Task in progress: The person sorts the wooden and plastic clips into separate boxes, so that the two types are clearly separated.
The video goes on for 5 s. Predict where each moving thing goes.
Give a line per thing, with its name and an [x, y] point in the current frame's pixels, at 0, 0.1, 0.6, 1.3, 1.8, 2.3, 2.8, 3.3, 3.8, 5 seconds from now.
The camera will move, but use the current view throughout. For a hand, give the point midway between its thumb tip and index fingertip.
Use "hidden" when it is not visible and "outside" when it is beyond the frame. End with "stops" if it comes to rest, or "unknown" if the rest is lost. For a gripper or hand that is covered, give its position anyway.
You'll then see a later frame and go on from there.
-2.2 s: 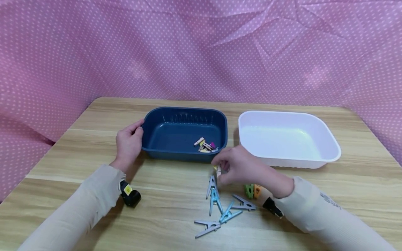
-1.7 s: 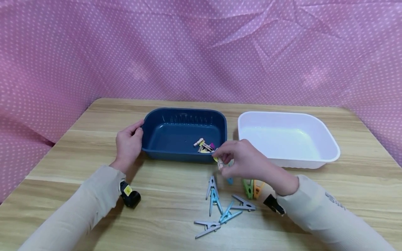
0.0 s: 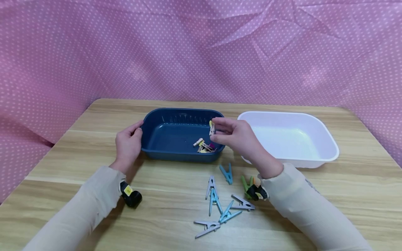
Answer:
small wooden clip with yellow decoration: [212, 128] [211, 130] [215, 146] stops
left hand: [138, 123] [138, 123] [139, 124] [141, 122] [164, 125] [204, 173] [210, 188] [211, 188] [212, 191] [212, 185]
right hand: [208, 129] [210, 129] [220, 127] [265, 123] [306, 129] [327, 129] [329, 131] stops

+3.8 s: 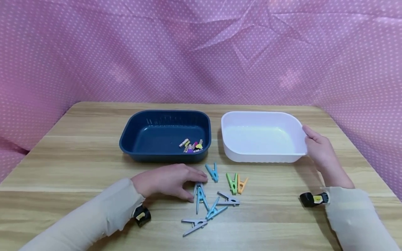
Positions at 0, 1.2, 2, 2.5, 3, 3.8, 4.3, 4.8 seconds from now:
gray plastic clothespin: [199, 186] [199, 182] [211, 173] [219, 162] [224, 151] [240, 138] [240, 142] [241, 145]
left hand: [199, 189] [198, 183] [212, 174] [219, 165] [225, 153] [241, 140] [242, 135] [238, 135]

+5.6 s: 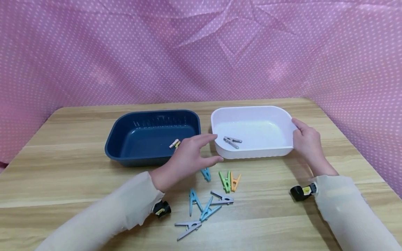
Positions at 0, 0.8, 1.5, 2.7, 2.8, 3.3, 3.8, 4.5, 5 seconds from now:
blue plastic clothespin: [206, 174] [206, 174] [206, 174] [205, 173] [205, 173] [208, 174] [209, 173] [210, 171] [214, 168]
left hand: [218, 147] [215, 168] [211, 169] unknown

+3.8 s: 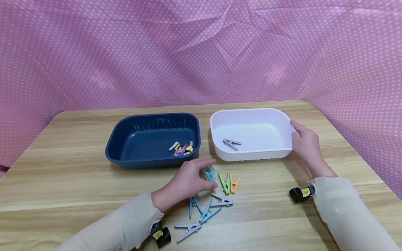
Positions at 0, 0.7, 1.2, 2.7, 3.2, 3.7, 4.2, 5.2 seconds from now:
blue plastic clothespin: [209, 174] [210, 172] [214, 169] [221, 153] [224, 143] [224, 136] stops
left hand: [214, 172] [215, 170] [218, 165] [227, 150] [228, 140] [227, 133] [230, 130] [226, 124]

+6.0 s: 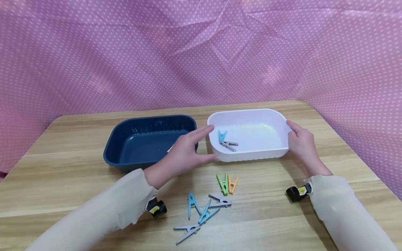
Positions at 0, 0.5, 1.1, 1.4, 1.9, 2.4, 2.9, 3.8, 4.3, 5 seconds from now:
blue plastic clothespin: [193, 204] [193, 204] [193, 204] [193, 204] [193, 204] [193, 204] [193, 204] [195, 202] [197, 199] [197, 195]
left hand: [214, 141] [209, 160] [199, 186] [196, 195] [195, 200] [196, 203] [197, 205] [198, 202] [199, 199] [200, 195]

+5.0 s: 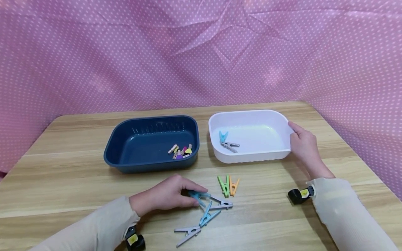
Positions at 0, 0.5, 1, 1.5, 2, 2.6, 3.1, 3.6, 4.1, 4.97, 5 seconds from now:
blue plastic clothespin: [199, 197] [199, 194] [200, 190] [203, 187] [204, 183] [209, 174] [213, 166] [219, 155] [222, 147] [229, 137] [229, 137]
left hand: [202, 197] [202, 194] [204, 190] [206, 187] [207, 182] [211, 173] [215, 165] [220, 154] [222, 147] [229, 135] [229, 134]

